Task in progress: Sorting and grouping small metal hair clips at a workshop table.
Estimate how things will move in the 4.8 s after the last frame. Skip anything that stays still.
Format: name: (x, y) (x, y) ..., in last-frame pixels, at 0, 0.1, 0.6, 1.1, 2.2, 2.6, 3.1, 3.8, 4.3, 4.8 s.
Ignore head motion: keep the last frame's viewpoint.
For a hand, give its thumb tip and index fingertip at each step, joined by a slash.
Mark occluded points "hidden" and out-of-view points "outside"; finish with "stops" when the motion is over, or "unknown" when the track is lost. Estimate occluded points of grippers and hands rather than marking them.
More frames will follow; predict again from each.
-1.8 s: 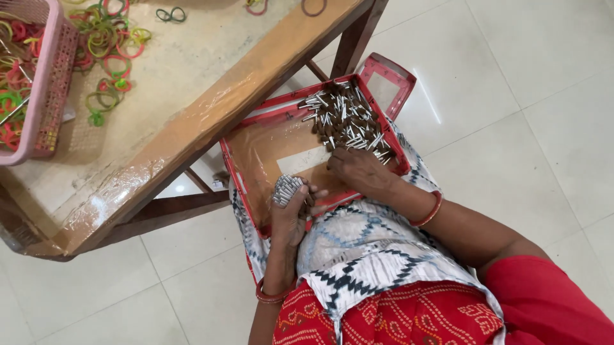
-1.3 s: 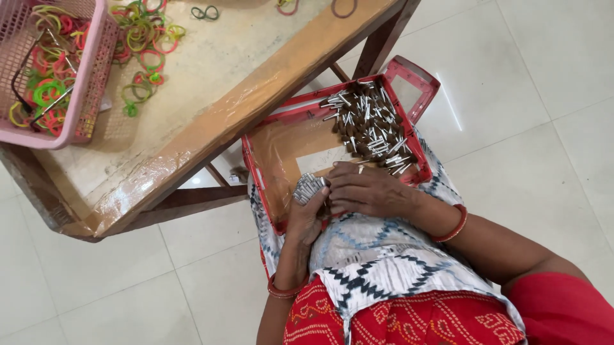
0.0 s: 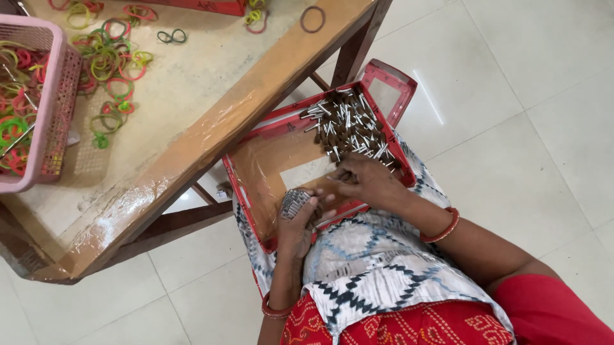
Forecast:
bundle of silver metal clips with brown tips: (296, 203) (301, 200) (289, 203) (289, 203) (284, 205) (286, 204) (292, 203) (279, 207) stops
left hand: (313, 200)/(311, 193) (314, 200)/(312, 190) (304, 199)/(305, 194) (304, 200)/(303, 191) (298, 200)/(300, 194) (299, 200)/(301, 193) (309, 200)/(306, 192) (294, 203)/(293, 195) (301, 199)/(300, 192) (296, 202)/(295, 192)
right hand: (337, 184)/(340, 172) (323, 195)/(328, 191) (337, 179)/(331, 171) (327, 209)/(308, 202) (330, 169)/(323, 160) (334, 178)/(322, 172) (318, 220)/(313, 190) (315, 178)/(320, 167) (313, 189)/(314, 183) (333, 169)/(330, 161)

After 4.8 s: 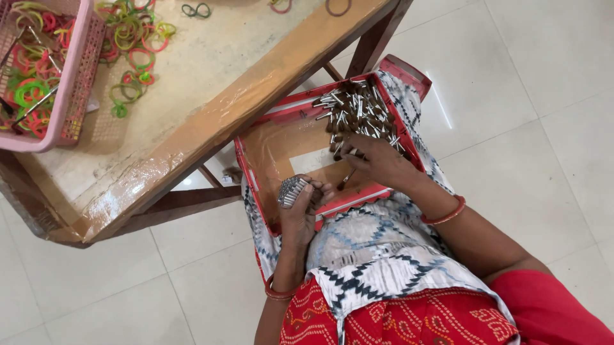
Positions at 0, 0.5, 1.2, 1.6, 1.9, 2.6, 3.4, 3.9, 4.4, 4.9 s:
bundle of silver metal clips with brown tips: (294, 192) (294, 192) (294, 191) (296, 192) (292, 192) (294, 191) (301, 202) (300, 192) (301, 194) (304, 196)
left hand: (308, 189)/(308, 179) (309, 189)/(309, 179) (309, 189)/(309, 178) (313, 186)/(309, 180) (307, 188)/(306, 178) (309, 188)/(309, 178) (328, 202)/(320, 180) (317, 193)/(316, 182) (319, 203)/(317, 188) (321, 202)/(320, 192)
right hand: (347, 159)/(345, 151) (360, 157)/(349, 142) (355, 169)/(352, 161) (328, 187)/(326, 179) (327, 173)/(325, 166) (340, 168)/(337, 161) (316, 232)/(293, 194) (318, 166)/(316, 153) (322, 227)/(299, 204) (372, 163)/(369, 160)

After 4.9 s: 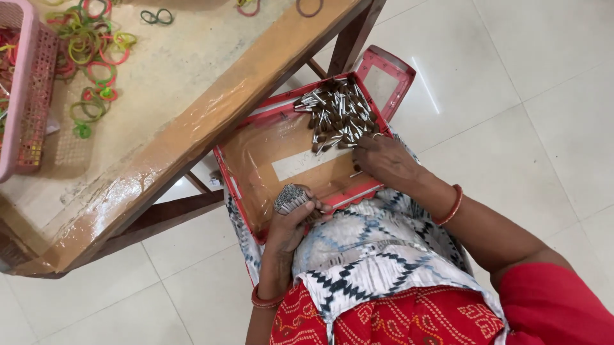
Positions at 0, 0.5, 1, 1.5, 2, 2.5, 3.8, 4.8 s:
right hand: (361, 163)/(357, 159) (338, 209)/(326, 198) (362, 168)/(360, 163) (333, 210)/(317, 205) (343, 180)/(334, 167) (323, 195)/(317, 179) (329, 163)/(326, 155) (327, 217)/(314, 210)

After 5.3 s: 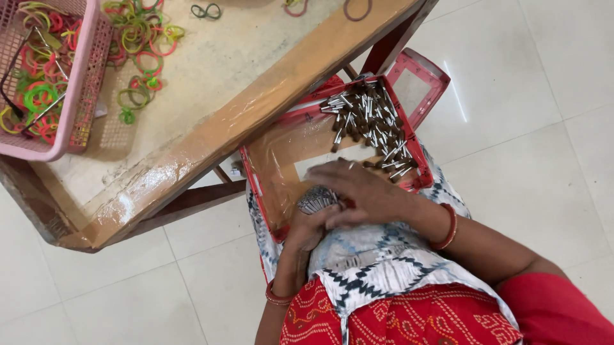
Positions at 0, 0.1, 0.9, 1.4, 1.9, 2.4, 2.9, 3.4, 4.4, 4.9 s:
left hand: (334, 208)/(335, 191) (333, 204)/(332, 188) (328, 198)/(326, 182) (330, 195)/(327, 184) (329, 197)/(327, 186) (327, 201)/(323, 183) (330, 209)/(322, 185) (333, 206)/(332, 188) (326, 196)/(323, 184) (326, 193)/(320, 184)
right hand: (331, 234)/(305, 189) (344, 173)/(341, 158) (371, 159)/(372, 149) (354, 212)/(339, 202) (349, 162)/(352, 151) (352, 215)/(336, 208) (324, 229)/(297, 205) (327, 178)/(327, 158) (332, 131)/(324, 125) (337, 209)/(337, 195)

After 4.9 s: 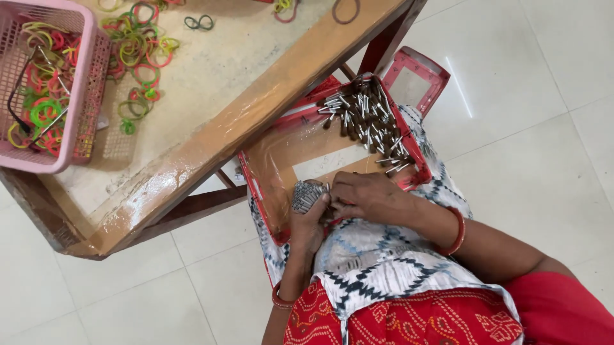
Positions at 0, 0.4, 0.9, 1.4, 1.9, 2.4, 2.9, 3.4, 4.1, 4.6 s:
bundle of silver metal clips with brown tips: (309, 196) (306, 197) (306, 198) (306, 193) (306, 199) (308, 199) (297, 201) (304, 198) (318, 204) (310, 194)
left hand: (327, 196)/(321, 187) (323, 196)/(320, 188) (323, 197)/(318, 186) (326, 197)/(317, 183) (321, 199)/(315, 185) (325, 200)/(324, 192) (311, 205)/(306, 189) (319, 201)/(314, 184) (335, 210)/(332, 190) (327, 198)/(317, 182)
right hand: (338, 212)/(338, 198) (336, 130)/(331, 125) (347, 156)/(338, 153) (334, 205)/(336, 193) (328, 146)/(325, 137) (339, 135)/(333, 126) (341, 167)/(330, 157) (337, 210)/(326, 201) (325, 184)/(313, 157) (334, 197)/(336, 188)

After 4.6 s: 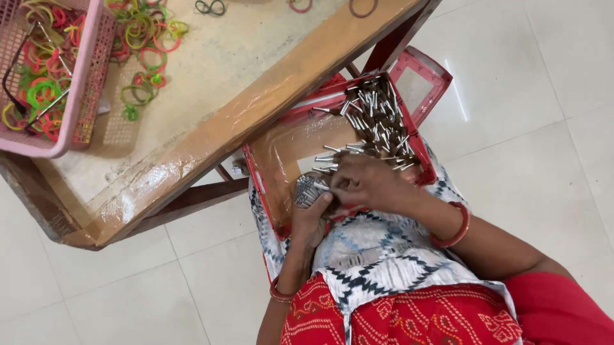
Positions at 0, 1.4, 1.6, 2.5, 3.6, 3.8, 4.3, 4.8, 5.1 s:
single silver metal clip with brown tip: hidden hidden hidden (330, 163) (330, 163) (330, 163) (330, 163) (323, 160) (319, 184)
right hand: (337, 194)/(338, 184) (339, 169)/(344, 162) (335, 195)/(336, 185) (342, 153)/(347, 147) (331, 200)/(331, 187) (348, 144)/(346, 138) (336, 190)/(339, 181) (332, 164)/(335, 151) (332, 190)/(334, 185)

